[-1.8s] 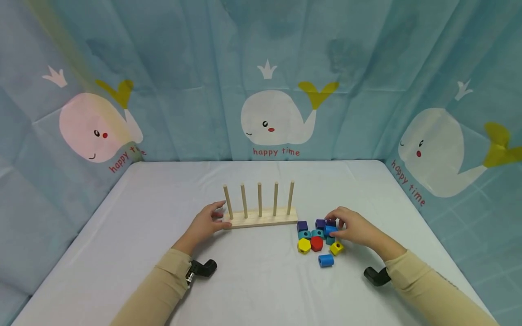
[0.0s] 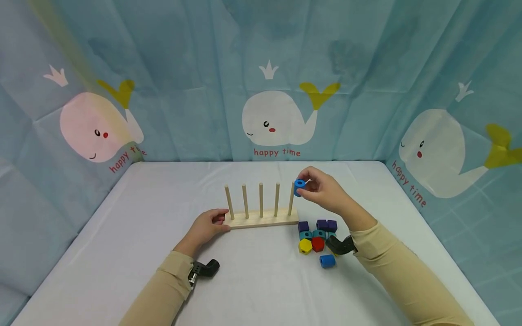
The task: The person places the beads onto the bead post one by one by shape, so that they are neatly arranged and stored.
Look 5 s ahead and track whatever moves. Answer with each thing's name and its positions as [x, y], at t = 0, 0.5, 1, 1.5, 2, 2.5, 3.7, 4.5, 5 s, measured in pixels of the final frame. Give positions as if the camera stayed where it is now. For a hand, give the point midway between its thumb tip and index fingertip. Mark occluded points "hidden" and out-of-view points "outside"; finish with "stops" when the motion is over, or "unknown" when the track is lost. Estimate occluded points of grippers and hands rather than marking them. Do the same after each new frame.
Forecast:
blue cylindrical bead: [299, 187] [257, 182] [232, 183] [228, 183] [226, 189] [228, 197] [232, 215] stops
right hand: [292, 188] [249, 184] [223, 184] [218, 183] [221, 186] [222, 199] [227, 215] [232, 208] [253, 212]

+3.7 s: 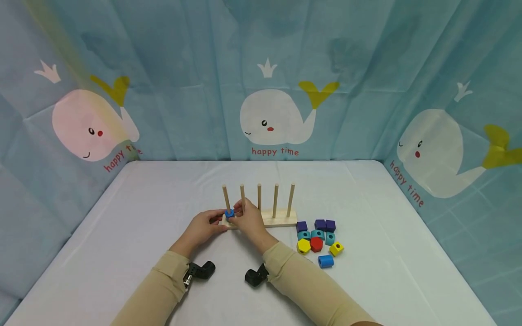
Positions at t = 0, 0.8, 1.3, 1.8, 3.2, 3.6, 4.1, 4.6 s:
blue cylindrical bead: [325, 262] [325, 262] [325, 262] [325, 262] [312, 218] [275, 197] [234, 180] [225, 182]
right hand: [225, 215] [230, 208] [252, 213] [306, 236] [301, 220] [264, 197] [226, 177] [215, 180]

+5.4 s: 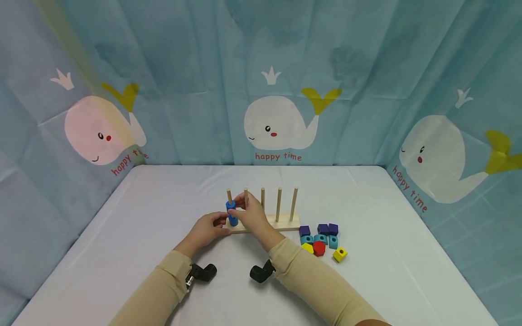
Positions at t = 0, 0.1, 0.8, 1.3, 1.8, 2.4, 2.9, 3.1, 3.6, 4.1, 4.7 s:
yellow hexagonal bead: [339, 254] [339, 254] [339, 254] [339, 254] [339, 254] [339, 254] [339, 254] [341, 254] [337, 245] [322, 220] [289, 208]
right hand: [225, 206] [225, 208] [227, 212] [235, 207] [276, 208] [320, 228] [331, 252] [333, 258] [332, 249] [314, 224] [282, 210]

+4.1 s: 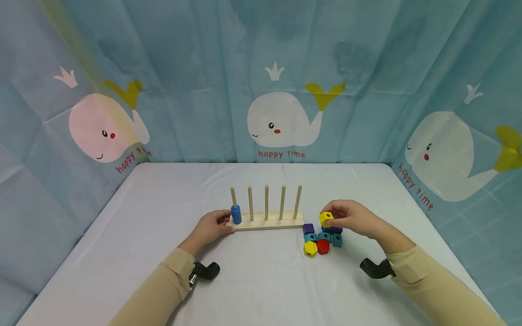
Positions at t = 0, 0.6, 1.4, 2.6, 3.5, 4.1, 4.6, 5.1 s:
yellow hexagonal bead: [326, 218] [293, 206] [257, 180] [249, 189] [250, 200] [251, 211] [251, 216] [251, 217]
right hand: [318, 222] [286, 208] [250, 181] [245, 185] [247, 201] [249, 212] [250, 215] [251, 216]

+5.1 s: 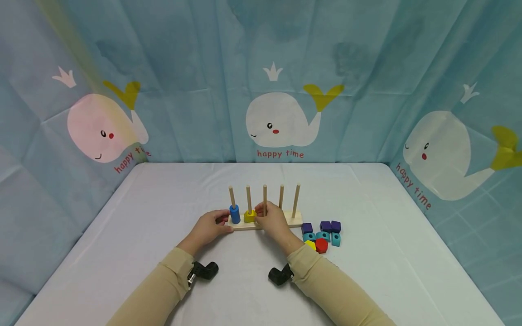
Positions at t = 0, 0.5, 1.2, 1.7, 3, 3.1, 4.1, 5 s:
red hexagonal bead: [321, 245] [321, 245] [321, 245] [321, 245] [321, 247] [321, 249] [324, 250] [285, 198]
right hand: [250, 216] [254, 209] [271, 204] [295, 218] [317, 250] [316, 252] [317, 255] [278, 202]

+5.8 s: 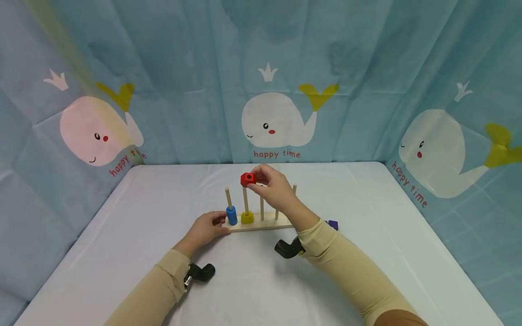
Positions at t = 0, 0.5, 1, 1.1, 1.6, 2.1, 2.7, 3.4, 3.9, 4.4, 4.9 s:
red hexagonal bead: [248, 179] [245, 181] [245, 188] [245, 190] [246, 199] [247, 209] stops
right hand: [243, 181] [240, 182] [240, 186] [241, 186] [242, 200] [243, 209] [243, 208] [257, 209] [285, 229] [299, 241] [297, 249]

